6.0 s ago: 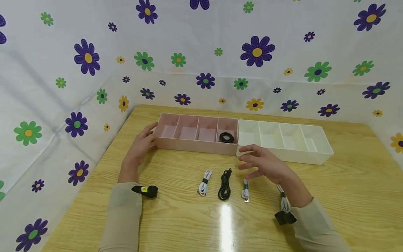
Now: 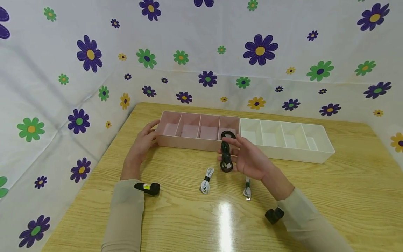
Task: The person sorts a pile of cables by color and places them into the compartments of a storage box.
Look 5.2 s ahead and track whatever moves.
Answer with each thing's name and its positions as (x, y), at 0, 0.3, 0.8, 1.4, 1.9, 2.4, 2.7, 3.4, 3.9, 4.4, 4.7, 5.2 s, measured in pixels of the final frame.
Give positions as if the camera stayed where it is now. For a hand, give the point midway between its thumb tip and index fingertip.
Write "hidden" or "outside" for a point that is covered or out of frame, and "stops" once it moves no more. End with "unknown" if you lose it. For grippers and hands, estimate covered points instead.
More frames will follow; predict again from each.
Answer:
black bundled cable: (226, 157) (225, 154) (223, 148) (217, 138) (216, 131) (215, 128) (210, 127) (206, 125) (205, 127) stops
right hand: (221, 136) (220, 134) (218, 129) (218, 119) (219, 114) (218, 113) (213, 111) (205, 108) (203, 110) (202, 111) (200, 113) (198, 114)

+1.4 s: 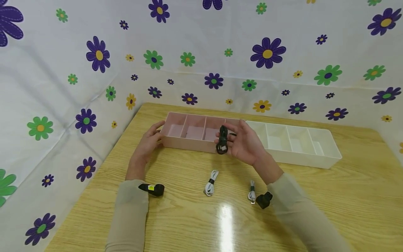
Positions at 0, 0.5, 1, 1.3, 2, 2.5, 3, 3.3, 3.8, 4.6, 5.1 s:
black bundled cable: (222, 140) (221, 133) (220, 130) (216, 129) (211, 126) (211, 129) (210, 129) (209, 130) stops
right hand: (223, 121) (225, 116) (223, 115) (219, 113) (211, 110) (209, 112) (207, 113) (205, 114) (203, 116) (205, 118) (207, 118)

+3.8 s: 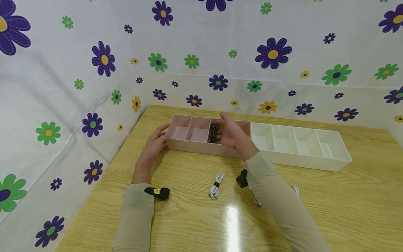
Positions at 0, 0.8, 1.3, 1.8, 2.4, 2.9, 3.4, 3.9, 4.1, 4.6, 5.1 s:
right hand: (208, 118) (209, 120) (211, 119) (214, 120) (216, 120) (216, 119) (217, 118) (218, 118) (220, 119) (226, 123) (230, 128)

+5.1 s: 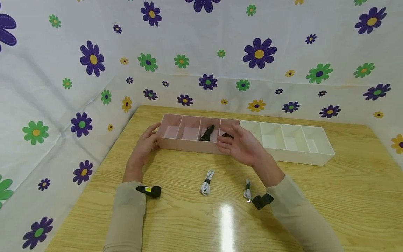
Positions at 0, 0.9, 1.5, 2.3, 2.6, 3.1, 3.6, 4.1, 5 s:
right hand: (219, 126) (229, 133) (237, 132) (249, 133) (254, 138) (267, 142) (274, 147) (276, 158) (272, 178)

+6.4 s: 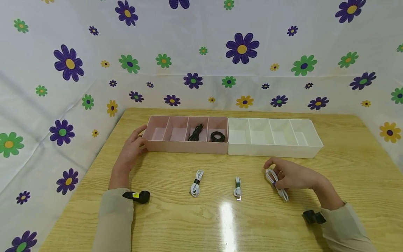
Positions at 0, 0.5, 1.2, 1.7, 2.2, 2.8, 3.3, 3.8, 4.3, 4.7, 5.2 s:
white cable with blue tie: (276, 184) (275, 178) (273, 167) (275, 159) (275, 156) (275, 153) (268, 145) (263, 139) (254, 132) (247, 128) (240, 128)
right hand: (258, 174) (258, 168) (259, 156) (262, 150) (266, 141) (269, 136) (265, 126) (262, 120) (254, 114) (249, 110) (240, 110)

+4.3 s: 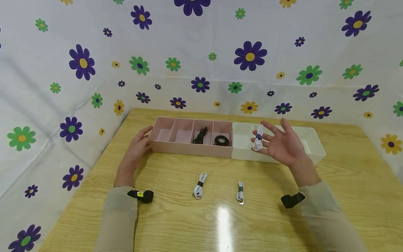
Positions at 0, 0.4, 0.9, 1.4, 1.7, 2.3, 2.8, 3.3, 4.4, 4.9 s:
white cable with blue tie: (259, 137) (253, 133) (246, 132) (240, 133) (238, 134) (238, 134) (236, 136) (236, 137) (236, 140) (236, 143)
right hand: (260, 119) (255, 116) (246, 114) (239, 115) (236, 115) (234, 116) (232, 117) (231, 118) (229, 123) (230, 125)

